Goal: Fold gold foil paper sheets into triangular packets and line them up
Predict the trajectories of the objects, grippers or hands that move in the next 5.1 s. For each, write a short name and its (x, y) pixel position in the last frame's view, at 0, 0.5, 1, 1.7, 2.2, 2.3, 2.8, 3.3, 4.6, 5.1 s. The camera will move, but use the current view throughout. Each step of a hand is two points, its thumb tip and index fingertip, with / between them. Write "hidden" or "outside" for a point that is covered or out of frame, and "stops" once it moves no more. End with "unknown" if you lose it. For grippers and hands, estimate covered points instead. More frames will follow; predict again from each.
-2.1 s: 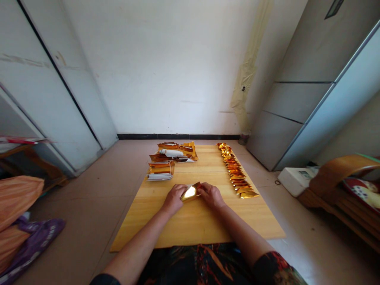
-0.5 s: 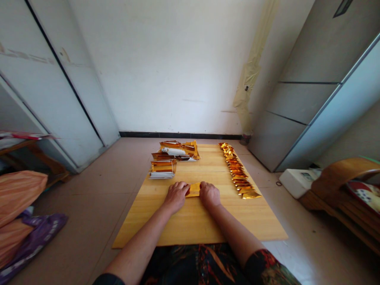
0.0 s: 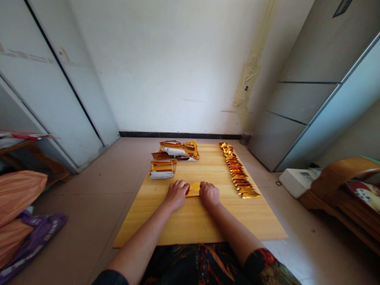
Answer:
left hand: (185, 191)/(191, 189) (185, 189)/(191, 189) (192, 190)/(190, 189) (195, 194)/(198, 194) (194, 193)/(199, 192) (194, 192)/(200, 191) (193, 189)/(199, 189) (192, 190)/(197, 192) (192, 188)/(192, 182) (193, 189)/(192, 181)
right hand: (203, 189)/(202, 189) (204, 188)/(202, 189) (203, 188)/(202, 189) (202, 187)/(203, 188) (207, 187)/(207, 189) (209, 187)/(207, 186) (197, 195)/(194, 195) (208, 195)/(204, 197) (203, 189)/(202, 190) (204, 184)/(203, 183)

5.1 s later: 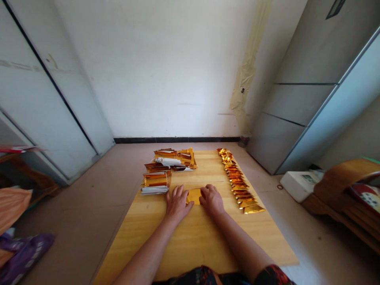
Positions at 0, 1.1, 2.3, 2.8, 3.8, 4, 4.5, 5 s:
left hand: (191, 202)/(189, 192) (191, 191)/(193, 188) (190, 191)/(193, 191) (194, 199)/(198, 196) (190, 198)/(198, 196) (192, 200)/(196, 196) (192, 198)/(194, 195) (192, 195)/(195, 194)
right hand: (203, 196)/(202, 195) (202, 190)/(200, 189) (202, 191)/(198, 183) (205, 191)/(201, 187) (202, 197)/(199, 196) (200, 196)/(199, 196) (201, 195)/(202, 199) (201, 194)/(203, 197)

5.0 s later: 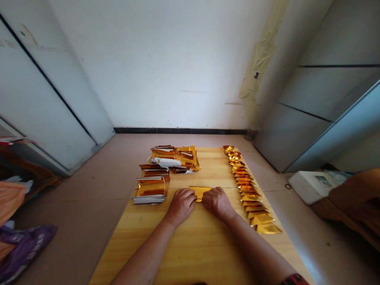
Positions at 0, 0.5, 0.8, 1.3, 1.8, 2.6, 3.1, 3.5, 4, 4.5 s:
left hand: (194, 201)/(198, 199) (192, 197)/(196, 196) (193, 193)/(196, 185) (193, 193)/(195, 187) (193, 193)/(193, 189) (192, 195)/(194, 195) stops
right hand: (204, 199)/(206, 203) (205, 198)/(203, 199) (207, 193)/(207, 190) (210, 193)/(209, 190) (210, 193)/(209, 191) (206, 194)/(205, 196) (200, 196)/(206, 194) (210, 197)/(209, 196) (218, 198)/(216, 199) (203, 198)/(197, 197)

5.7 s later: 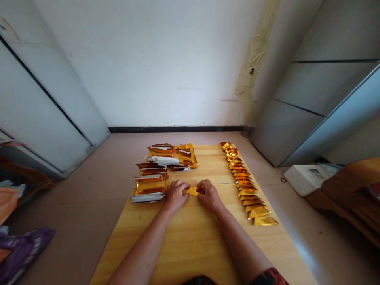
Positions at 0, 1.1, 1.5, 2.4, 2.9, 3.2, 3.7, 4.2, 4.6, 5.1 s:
left hand: (187, 194)/(190, 187) (184, 196)/(189, 197) (184, 196)/(189, 196) (188, 195)/(193, 192) (190, 194)/(193, 195) (189, 191)/(190, 194) (190, 189)/(188, 193) (189, 189)/(187, 192) (189, 190)/(189, 189) (192, 195)/(195, 198)
right hand: (201, 195)/(197, 189) (209, 195)/(204, 190) (208, 194)/(204, 195) (200, 193)/(200, 196) (205, 194)/(203, 195) (207, 191)/(208, 195) (207, 190)/(211, 193) (207, 190)/(211, 192) (209, 190)/(212, 191) (205, 190)/(202, 192)

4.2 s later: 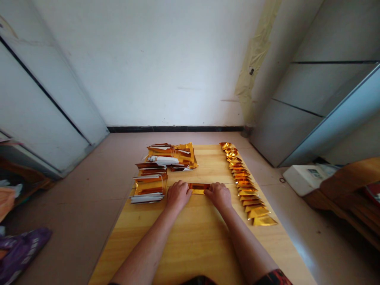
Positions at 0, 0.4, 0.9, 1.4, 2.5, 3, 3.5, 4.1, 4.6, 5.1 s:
left hand: (189, 189)/(187, 192) (189, 190)/(189, 189) (192, 195)/(194, 198) (191, 197)/(196, 195) (186, 198)/(194, 195) (187, 198)/(194, 196) (187, 199)/(194, 195) (190, 192)/(189, 193) (183, 191)/(188, 186) (186, 193)/(189, 192)
right hand: (207, 190)/(211, 192) (209, 190)/(212, 191) (205, 190)/(202, 192) (202, 189)/(204, 189) (201, 191)/(201, 190) (202, 193)/(202, 191) (215, 194)/(211, 193) (200, 192)/(196, 192) stops

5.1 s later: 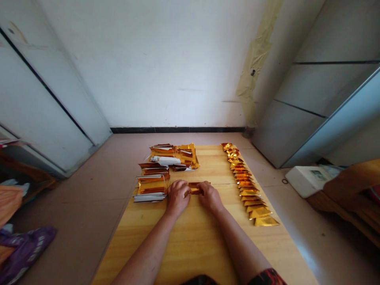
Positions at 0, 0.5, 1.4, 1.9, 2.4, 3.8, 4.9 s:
left hand: (188, 193)/(190, 192) (191, 193)/(190, 193) (190, 193)/(191, 180) (190, 193)/(190, 180) (190, 194)/(191, 185) (183, 199)/(192, 195) (185, 196)/(194, 190)
right hand: (203, 194)/(197, 191) (203, 192)/(200, 192) (206, 193)/(206, 178) (209, 190)/(205, 185) (208, 188)/(206, 189) (210, 202)/(203, 200) (213, 199)/(205, 196)

